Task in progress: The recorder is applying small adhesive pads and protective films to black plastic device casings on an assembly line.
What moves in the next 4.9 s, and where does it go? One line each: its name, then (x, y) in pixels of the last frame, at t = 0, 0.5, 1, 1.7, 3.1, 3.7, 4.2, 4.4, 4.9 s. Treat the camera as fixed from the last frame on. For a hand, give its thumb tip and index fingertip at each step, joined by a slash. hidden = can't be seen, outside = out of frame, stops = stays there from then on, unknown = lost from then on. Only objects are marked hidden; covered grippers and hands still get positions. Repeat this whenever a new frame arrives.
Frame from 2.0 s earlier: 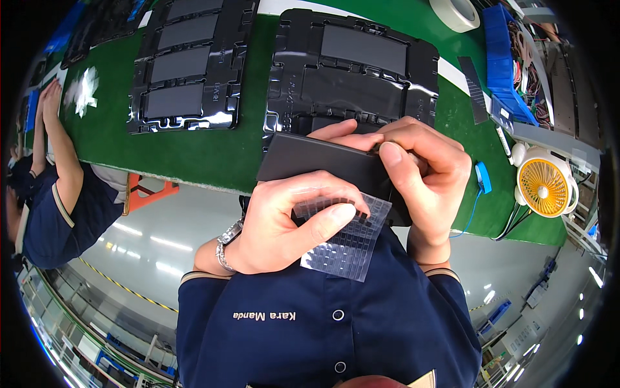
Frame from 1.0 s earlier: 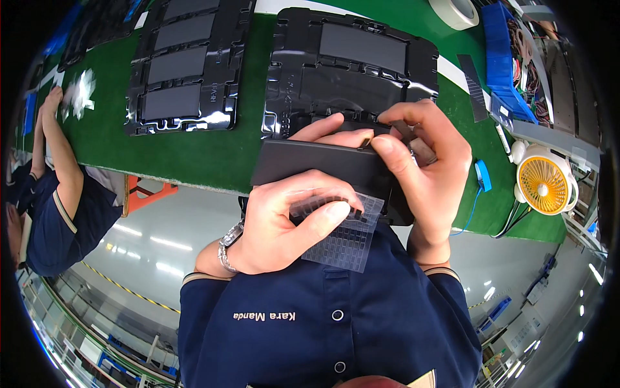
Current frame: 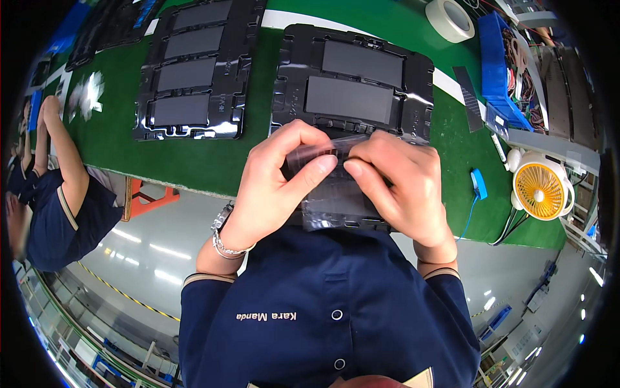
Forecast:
clear sheet of adhesive pads: (334, 186) (332, 193) (333, 190) (340, 154) (352, 223) (361, 237) (360, 235) (360, 236) (360, 227)
black rectangular device casing: (362, 63) (362, 63) (362, 63) (362, 63) (330, 136) (330, 161) stops
left hand: (331, 160)/(323, 150) (334, 170)/(325, 164) (333, 165)/(328, 160) (331, 138)/(324, 138) (340, 177)/(349, 179) (350, 201)/(351, 198) (355, 196)/(356, 193) (354, 201)/(356, 201) (354, 199)/(355, 199)
right hand: (351, 167)/(361, 163) (350, 166)/(359, 165) (348, 165)/(360, 164) (368, 159)/(381, 164) (383, 161)/(385, 162) (377, 140)/(373, 135) (376, 141)/(373, 138) (376, 141)/(374, 138) (371, 135)/(379, 129)

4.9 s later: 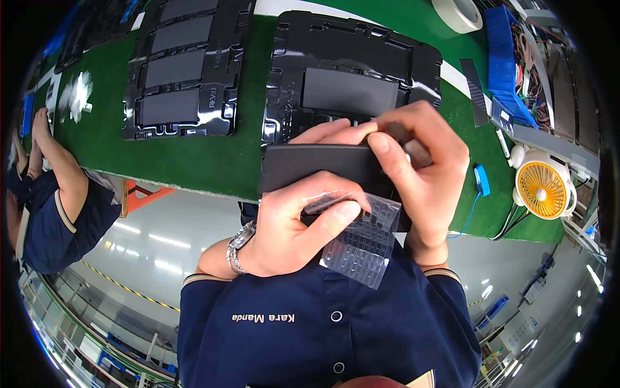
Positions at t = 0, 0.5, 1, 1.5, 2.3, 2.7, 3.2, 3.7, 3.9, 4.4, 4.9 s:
clear sheet of adhesive pads: (360, 237) (322, 196) (330, 172) (288, 175) (146, 100) (137, 80) (208, 124) (333, 185) (331, 185) (321, 197) (322, 202)
black rectangular device casing: (350, 92) (350, 92) (350, 92) (360, 100) (228, 22) (180, 38) stops
black rectangular device casing: (326, 167) (395, 60) (360, 55) (368, 51) outside (189, 7) stops
black molded plastic tray: (347, 118) (347, 118) (347, 118) (348, 122) (228, 49) (181, 56) stops
left hand: (354, 207)/(356, 205) (320, 173)/(314, 169) (326, 148)/(319, 143) (287, 150)/(281, 150) (142, 67)/(153, 63) (129, 66)/(134, 65) (189, 95)/(196, 91) (334, 158)/(328, 142) (338, 169)/(331, 157) (338, 175)/(331, 165) (338, 176)/(328, 171)
right hand: (374, 136)/(383, 129) (430, 63)/(428, 54) (413, 70)/(425, 56) (419, 100)/(424, 88) (451, 106)/(450, 95) (438, 101)/(436, 92) (449, 117)/(442, 114) (357, 166)/(368, 158) (351, 164)/(361, 160) (350, 172)/(359, 165) (351, 171)/(364, 173)

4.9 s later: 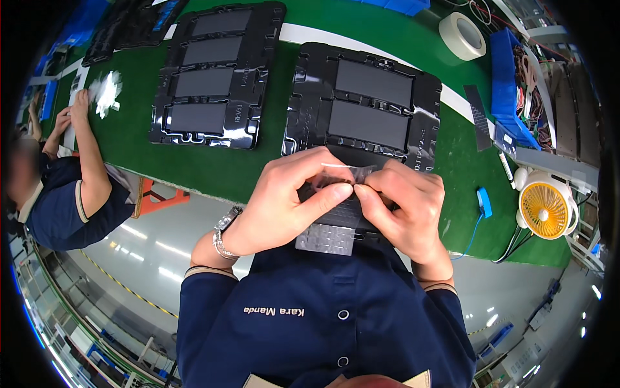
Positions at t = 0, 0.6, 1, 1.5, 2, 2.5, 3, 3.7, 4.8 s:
clear sheet of adhesive pads: (331, 211) (333, 230) (335, 241) (343, 263) (349, 257) (351, 256) (352, 255) (294, 206) (346, 239)
black rectangular device casing: hidden (366, 214) (355, 207) (336, 188) (334, 193) (333, 193) (332, 194) (361, 210) hidden
left hand: (347, 189)/(338, 185) (329, 230)/(329, 227) (325, 238)/(325, 228) (341, 232)/(353, 226) (347, 232)/(349, 229) unknown
right hand: (358, 186)/(370, 188) (398, 208)/(399, 208) (385, 219)/(391, 218) (380, 206)/(385, 204) (378, 183)/(376, 180) (377, 183)/(375, 180) (373, 183)/(375, 179) (392, 209)/(392, 197) (357, 213)/(368, 213)

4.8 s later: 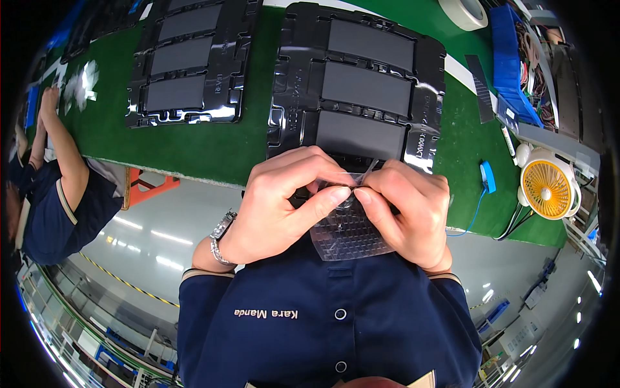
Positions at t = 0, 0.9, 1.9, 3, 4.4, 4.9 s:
clear sheet of adhesive pads: (347, 218) (358, 172) (352, 244) (355, 245) (330, 209) (343, 197)
black rectangular device casing: (360, 135) (370, 140) (336, 161) (330, 169) (362, 137) (367, 135)
left hand: (345, 192)/(346, 180) (343, 157)/(343, 154) (355, 202)/(359, 201) (348, 215)/(358, 211) (325, 188)/(321, 188) (347, 168)/(352, 159)
right hand: (358, 188)/(371, 188) (408, 147)/(413, 152) (403, 145)/(400, 142) (380, 151)/(380, 151) (393, 139)/(403, 133) (364, 175)/(375, 169)

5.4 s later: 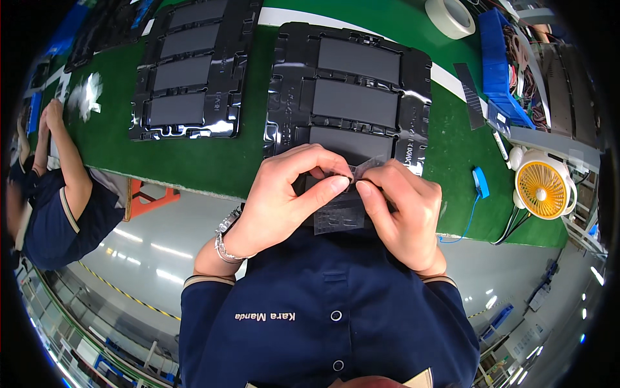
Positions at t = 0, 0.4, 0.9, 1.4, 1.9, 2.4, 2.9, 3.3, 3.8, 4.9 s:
clear sheet of adhesive pads: (340, 202) (339, 204) (344, 164) (353, 159) (356, 195) (349, 244) (353, 249) (358, 250) (358, 251) (318, 181)
black rectangular device casing: (356, 103) (356, 103) (356, 103) (373, 106) (374, 94) (316, 156) (326, 166) (323, 169) (321, 170) (365, 111)
left hand: (344, 184)/(341, 175) (346, 187)/(342, 176) (336, 144)/(333, 140) (352, 123)/(349, 118) (347, 178)/(347, 171) (336, 198)/(350, 198) (343, 209)/(352, 208) (347, 212)/(351, 213) (346, 216)/(352, 214) (290, 152)/(296, 146)
right hand: (359, 184)/(369, 182) (358, 183)/(367, 183) (384, 171)/(391, 178) (416, 126)/(419, 135) (408, 113)/(411, 120) (361, 172)/(367, 169) (383, 149)/(383, 148) (368, 157)/(368, 156) (367, 157)/(368, 157) (408, 114)/(408, 107)

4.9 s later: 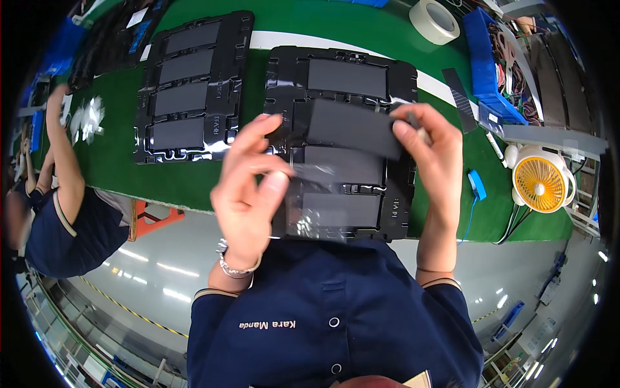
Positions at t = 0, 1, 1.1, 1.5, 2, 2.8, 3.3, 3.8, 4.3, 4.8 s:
clear sheet of adhesive pads: (312, 199) (335, 204) (334, 204) (332, 207) (339, 202) (343, 206) (346, 208) (346, 213) (335, 172) (339, 123)
left hand: (285, 174)/(290, 167) (328, 179)/(328, 172) (328, 180)/(327, 173) (330, 183)/(328, 173) (337, 171)/(338, 165) (345, 175)/(342, 168) (349, 176)/(344, 172) (349, 184)/(346, 176) (328, 140)/(323, 143) (340, 96)/(333, 92)
right hand: (395, 128)/(395, 120) (342, 179)/(352, 176) (342, 180)/(352, 177) (343, 181)/(357, 183) (353, 172)/(365, 175) (355, 177)/(368, 177) (357, 179)/(370, 180) (357, 182)/(371, 185) (398, 174)/(408, 175) (416, 134)/(418, 146)

